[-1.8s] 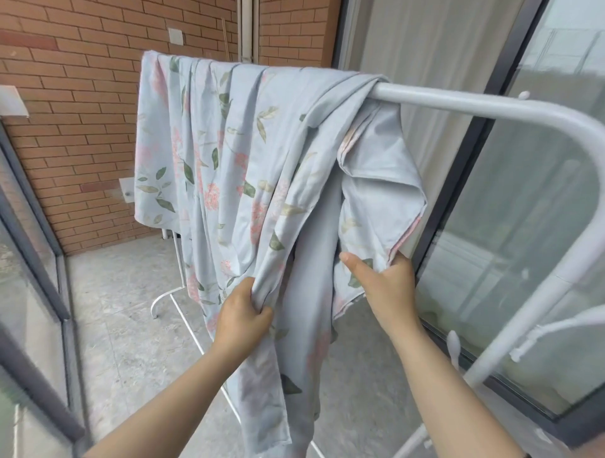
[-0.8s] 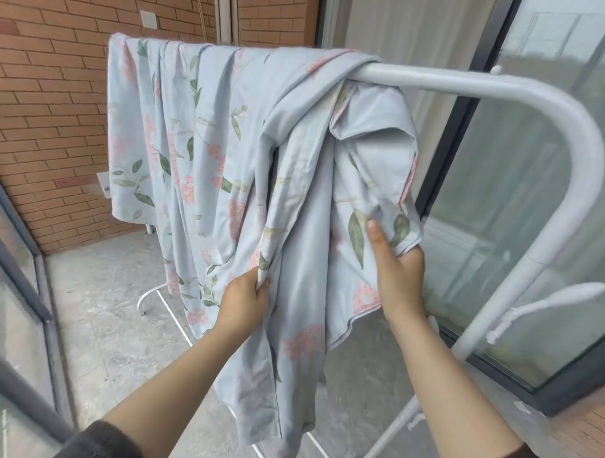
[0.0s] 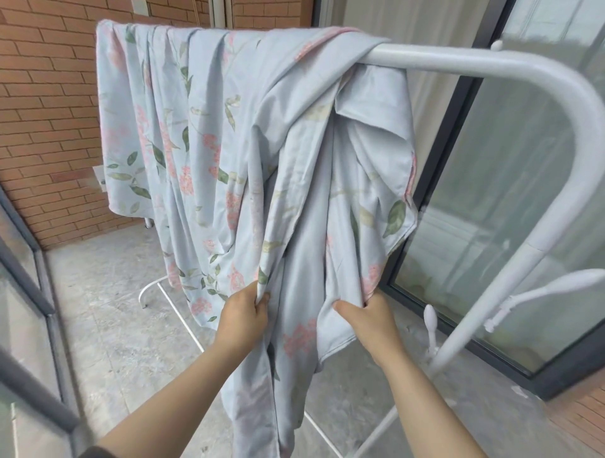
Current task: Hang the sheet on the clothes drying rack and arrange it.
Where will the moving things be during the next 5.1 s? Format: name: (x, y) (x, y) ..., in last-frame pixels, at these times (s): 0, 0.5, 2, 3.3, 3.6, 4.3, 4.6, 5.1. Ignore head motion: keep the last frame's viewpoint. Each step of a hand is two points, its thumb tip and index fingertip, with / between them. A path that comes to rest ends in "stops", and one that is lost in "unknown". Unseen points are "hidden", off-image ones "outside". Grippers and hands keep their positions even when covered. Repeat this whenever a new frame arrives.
light blue floral sheet: (253, 189) (264, 189) (269, 217) (269, 217) (269, 217) (275, 238) (307, 245) (311, 242)
left hand: (260, 293)/(255, 306) (294, 305)/(274, 318) (304, 367)/(303, 370) (376, 366)/(384, 369) (391, 390)/(401, 389) (387, 401)/(396, 400) (369, 349)/(367, 346) (357, 301)/(340, 280)
right hand: (336, 302)/(339, 299) (331, 313)/(341, 302) (375, 378)/(372, 364) (451, 317)/(449, 321) (442, 318)/(441, 321) (413, 302)/(393, 276) (456, 279)/(444, 264) (470, 279)/(474, 275)

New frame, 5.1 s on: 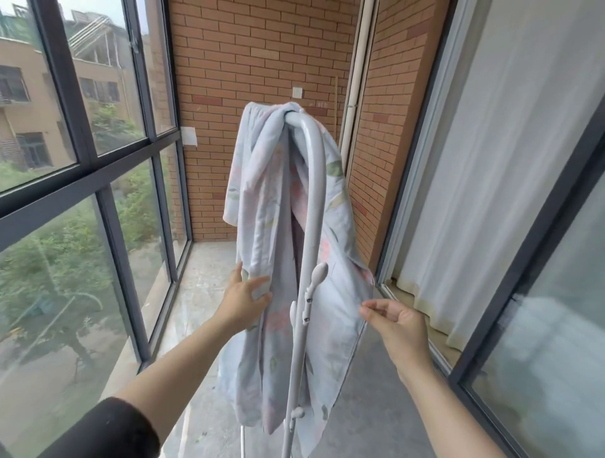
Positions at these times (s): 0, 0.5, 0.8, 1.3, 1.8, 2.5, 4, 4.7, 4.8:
light blue floral sheet: (288, 255) (286, 256) (275, 265) (277, 270) (277, 263) (282, 267) (273, 258) stops
left hand: (268, 293)/(269, 276) (228, 286)/(219, 289) (202, 286)/(210, 299) (232, 357)/(238, 355) (242, 400)/(220, 433) outside (297, 445)/(300, 446) outside outside
right hand: (360, 309)/(363, 305) (366, 309)/(374, 303) (348, 287)/(358, 270) (347, 347)/(374, 364) (341, 364)/(342, 357) (336, 415)/(349, 415) (405, 436)/(401, 428) outside outside

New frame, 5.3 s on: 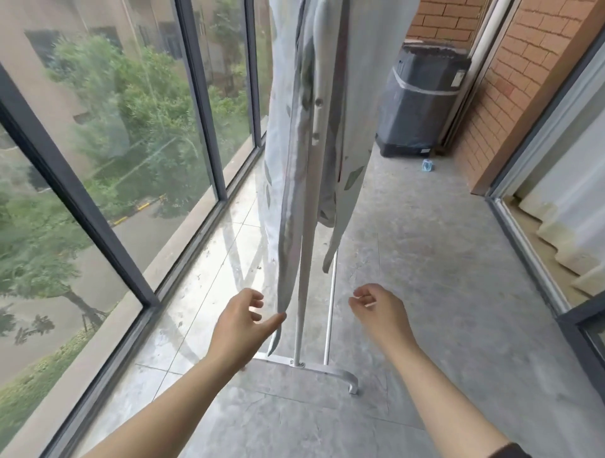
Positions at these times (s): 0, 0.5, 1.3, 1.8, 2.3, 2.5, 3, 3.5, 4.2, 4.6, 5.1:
light blue floral sheet: (331, 113) (298, 184) (303, 158) (326, 187) (301, 210) (303, 207) (302, 215) (303, 210) (250, 63) stops
left hand: (285, 312)/(266, 300) (267, 293)/(252, 310) (264, 298)/(256, 307) (277, 304)/(271, 318) (277, 333)/(275, 328) (280, 325)/(279, 331) (286, 335)/(286, 341) (282, 336)/(281, 341) (302, 361)/(303, 357) (343, 352)/(346, 348) (599, 265)/outside
right hand: (352, 298)/(354, 297) (327, 291)/(336, 289) (326, 265)/(335, 273) (330, 327)/(332, 340) (303, 340)/(301, 345) (302, 332)/(304, 333) (307, 337)/(309, 358) (304, 339)/(300, 353) (333, 358)/(331, 361) (380, 356)/(377, 356) outside

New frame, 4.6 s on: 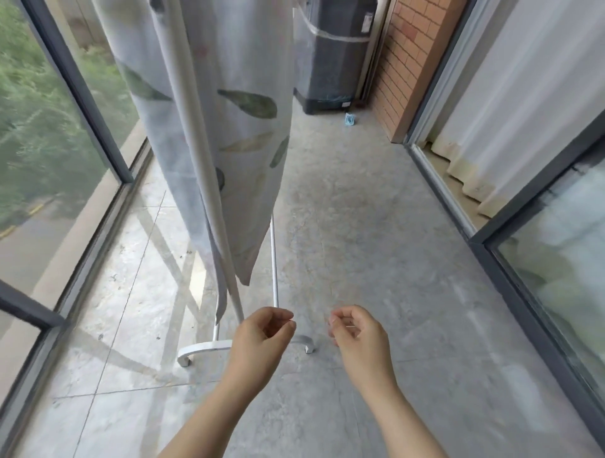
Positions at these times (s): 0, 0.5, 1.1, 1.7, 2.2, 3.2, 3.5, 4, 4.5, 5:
left hand: (291, 325)/(294, 318) outside unknown
right hand: (332, 317)/(329, 318) outside unknown

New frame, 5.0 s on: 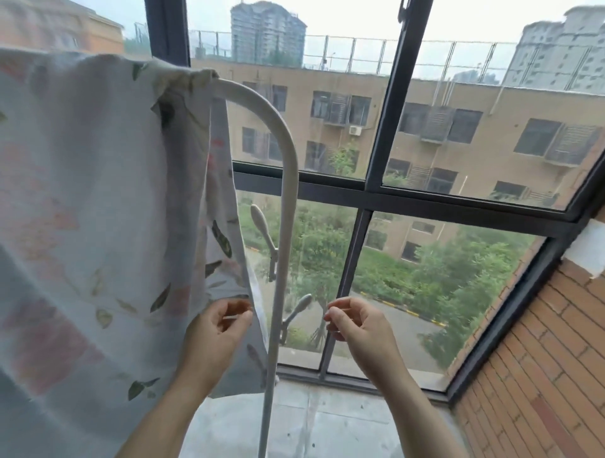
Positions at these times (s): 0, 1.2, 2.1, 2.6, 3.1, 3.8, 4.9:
light blue floral sheet: (109, 246) (109, 246) (109, 246) (165, 264) (182, 265) (158, 283) (170, 285)
left hand: (250, 314)/(252, 305) (262, 362)/(252, 351) (243, 340)/(241, 330) (224, 308)/(220, 300) (207, 286)/(206, 287) (233, 253)/(236, 268) (235, 300)/(250, 300)
right hand: (334, 311)/(327, 312) (290, 275)/(288, 277) (259, 255)/(258, 260) (257, 230)/(265, 237) (277, 238)/(283, 227) (256, 273)/(247, 273) (265, 263)/(275, 269)

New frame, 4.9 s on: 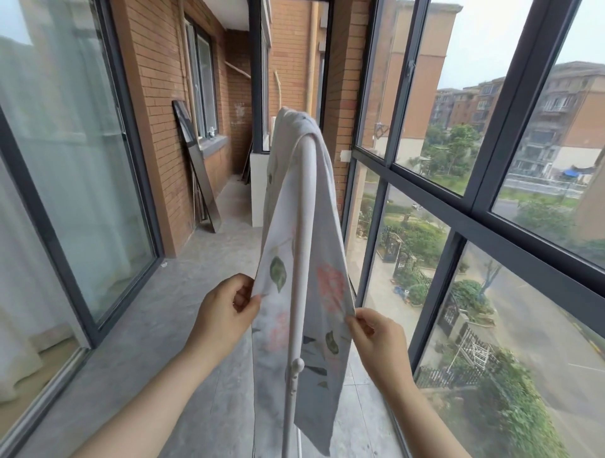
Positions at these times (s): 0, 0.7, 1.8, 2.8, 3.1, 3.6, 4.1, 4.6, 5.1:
light blue floral sheet: (298, 274) (294, 272) (295, 268) (289, 320) (291, 314) (290, 324) (288, 326) (290, 342) (290, 357)
left hand: (260, 294)/(257, 301) (265, 339)/(263, 341) (262, 394)/(259, 394) outside outside outside outside outside outside
right hand: (351, 319)/(353, 332) (345, 354)/(347, 361) (336, 445)/outside outside outside outside outside outside outside

